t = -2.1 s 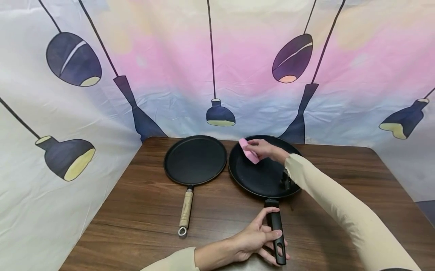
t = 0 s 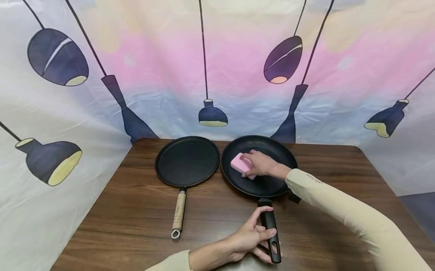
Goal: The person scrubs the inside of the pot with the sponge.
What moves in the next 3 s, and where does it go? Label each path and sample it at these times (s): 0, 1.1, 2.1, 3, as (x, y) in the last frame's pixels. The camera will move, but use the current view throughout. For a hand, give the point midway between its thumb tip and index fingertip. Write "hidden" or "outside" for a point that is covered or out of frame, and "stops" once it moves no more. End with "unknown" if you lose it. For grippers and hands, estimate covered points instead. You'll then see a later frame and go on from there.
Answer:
pink sponge: (242, 165) (242, 173) (236, 164) (275, 166)
right hand: (237, 167) (235, 175) (232, 165) (273, 169)

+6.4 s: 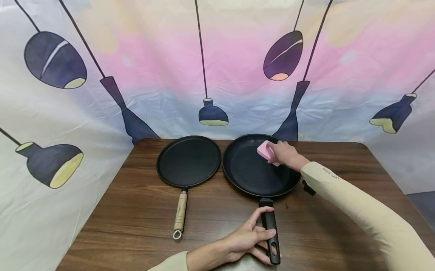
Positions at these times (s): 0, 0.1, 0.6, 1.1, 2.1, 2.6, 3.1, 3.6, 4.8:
pink sponge: (267, 151) (264, 156) (244, 180) (270, 153) (272, 160) (255, 183) (274, 163) (254, 181) (274, 165)
right hand: (262, 157) (258, 161) (240, 183) (266, 160) (270, 167) (254, 186) (271, 168) (249, 183) (271, 167)

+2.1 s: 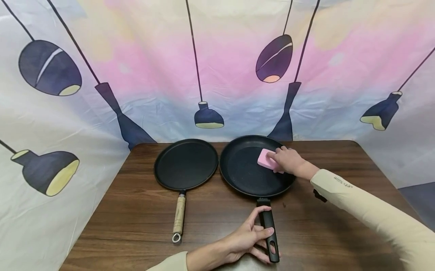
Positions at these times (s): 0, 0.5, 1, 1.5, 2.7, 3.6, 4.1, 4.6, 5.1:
pink sponge: (268, 160) (252, 183) (269, 162) (251, 181) (270, 165) (279, 170) (245, 182) (251, 183) (268, 175)
right hand: (265, 167) (250, 186) (266, 168) (246, 184) (267, 166) (267, 166) (241, 181) (247, 184) (264, 178)

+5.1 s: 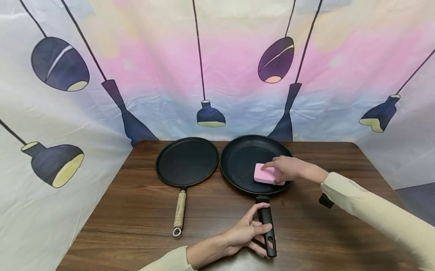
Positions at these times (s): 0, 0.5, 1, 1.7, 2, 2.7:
pink sponge: (268, 174) (279, 164) (295, 150) (308, 163) (309, 165) hidden
right hand: (263, 177) (277, 164) (292, 149) (306, 161) (306, 166) unknown

